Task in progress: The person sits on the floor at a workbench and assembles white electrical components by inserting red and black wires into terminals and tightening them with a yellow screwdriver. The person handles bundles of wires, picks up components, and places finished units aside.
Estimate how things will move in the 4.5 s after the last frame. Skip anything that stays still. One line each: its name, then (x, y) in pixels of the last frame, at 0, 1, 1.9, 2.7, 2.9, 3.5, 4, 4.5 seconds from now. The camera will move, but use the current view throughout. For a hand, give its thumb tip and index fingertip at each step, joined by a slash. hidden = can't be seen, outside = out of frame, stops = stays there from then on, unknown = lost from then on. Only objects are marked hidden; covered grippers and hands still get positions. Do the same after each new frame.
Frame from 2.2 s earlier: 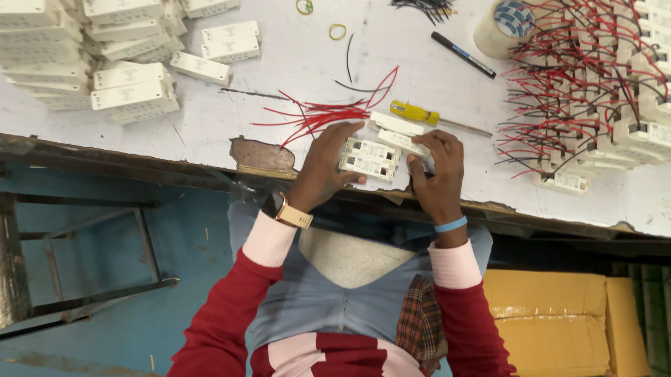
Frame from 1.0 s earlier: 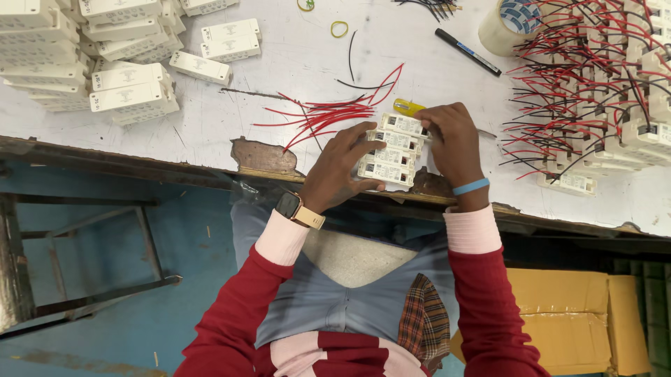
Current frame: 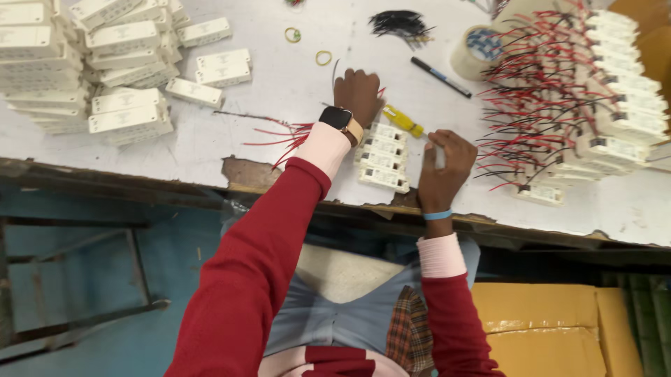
yellow screwdriver: (417, 131) (475, 113) (394, 77) (394, 75) (394, 76) (399, 95) (388, 103) (393, 108)
short red wire: hidden (350, 124) (350, 121) (346, 124) (350, 124) (339, 132) stops
left hand: (380, 97)/(374, 89) (351, 129)/(347, 123) (350, 126)/(345, 123) (352, 127)/(349, 122) (355, 126)/(353, 124) (349, 145)/(348, 140) (350, 150)/(346, 145) (353, 151)/(349, 149)
right hand: (426, 145)/(431, 134) (440, 107)/(450, 105) (378, 94)/(389, 92) (379, 104)/(385, 95) (380, 104)/(385, 94) (382, 115)/(390, 111) (378, 126)/(378, 119) (383, 131)/(383, 122)

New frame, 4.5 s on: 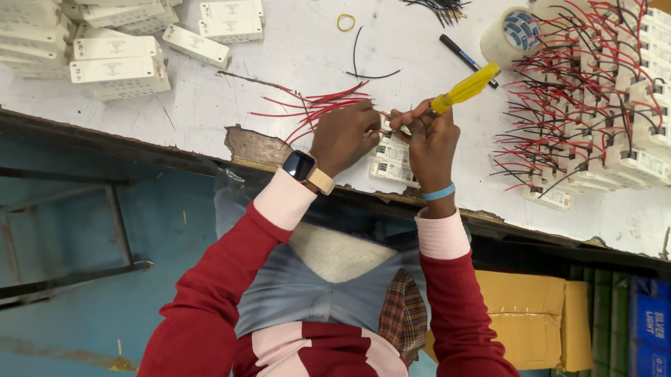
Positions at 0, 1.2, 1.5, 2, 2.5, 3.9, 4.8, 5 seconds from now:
yellow screwdriver: (446, 101) (479, 124) (476, 133) (476, 129) (463, 126) (432, 126) (453, 135) (470, 143)
bundle of red wires: (315, 106) (326, 113) (323, 110) (325, 112) (329, 111) (322, 113) (320, 111) (317, 109)
left hand: (379, 135)/(374, 132) (323, 133)/(317, 129) (311, 112)/(309, 110) (307, 128)/(299, 124) (337, 135)/(330, 128) (367, 155)/(363, 150) (313, 124)/(305, 118) (308, 115)/(300, 112)
right hand: (415, 117)/(418, 109) (436, 128)/(448, 125) (434, 134)/(445, 132) (435, 134)/(446, 132) (423, 131)/(434, 129) (402, 138)/(404, 135) (411, 138)/(420, 137) (424, 140)/(435, 141)

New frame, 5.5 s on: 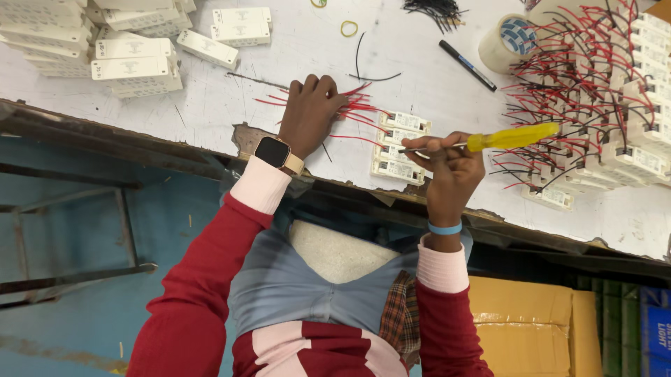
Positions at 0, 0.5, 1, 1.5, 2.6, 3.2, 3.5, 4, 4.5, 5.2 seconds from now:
yellow screwdriver: (479, 142) (486, 145) (438, 136) (430, 141) (428, 147) (430, 152) (444, 158) (459, 164) (512, 178) (500, 163)
bundle of red wires: (330, 104) (313, 87) (307, 88) (307, 88) (307, 88) (307, 88) (307, 88) (309, 99) (309, 103) (322, 132)
short red wire: hidden hidden (369, 160) (366, 161) (372, 165) (373, 165) (373, 160) (350, 147) stops
left hand: (337, 111)/(342, 106) (329, 91)/(327, 87) (368, 162)/(365, 156) (368, 161)/(366, 155) (369, 163)/(365, 157) (371, 166)/(366, 161) (375, 162)/(370, 157) (298, 84)/(298, 75) (293, 88)/(288, 88) (346, 112)/(364, 100)
right hand: (437, 137)/(446, 140) (441, 140)/(450, 143) (406, 145)/(410, 146) (403, 146)/(406, 145) (400, 155)/(402, 152) (401, 157)/(402, 156) (407, 158)/(413, 158) (418, 157)/(427, 159) (475, 156)/(482, 159) (461, 151)/(468, 156)

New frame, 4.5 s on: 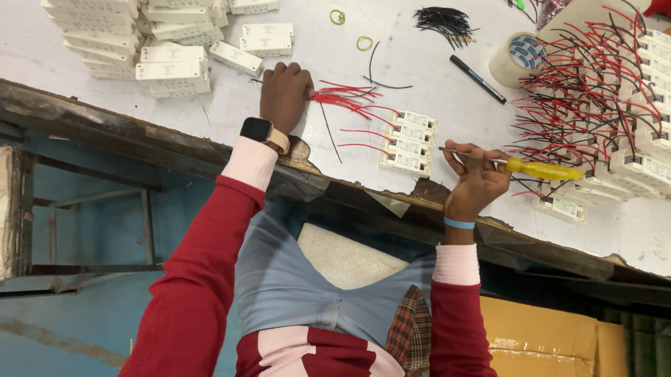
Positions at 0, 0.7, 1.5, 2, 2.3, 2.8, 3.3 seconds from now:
yellow screwdriver: (515, 165) (503, 152) stops
bundle of red wires: (325, 96) (330, 85) (333, 83) (374, 65) stops
short black wire: (370, 63) (370, 63) (370, 63) (370, 63) (370, 63) (399, 65) (409, 73)
short black wire: (388, 87) (388, 87) (388, 87) (388, 87) (388, 87) (388, 87) (404, 78)
left hand: (312, 88)/(308, 89) (357, 100)/(373, 88) (325, 91)/(330, 81) (373, 75)/(367, 79) (386, 26)/(378, 30) (395, 86)/(403, 47) (394, 71)/(398, 67)
right hand: (479, 145)/(487, 149) (466, 141)/(473, 146) stops

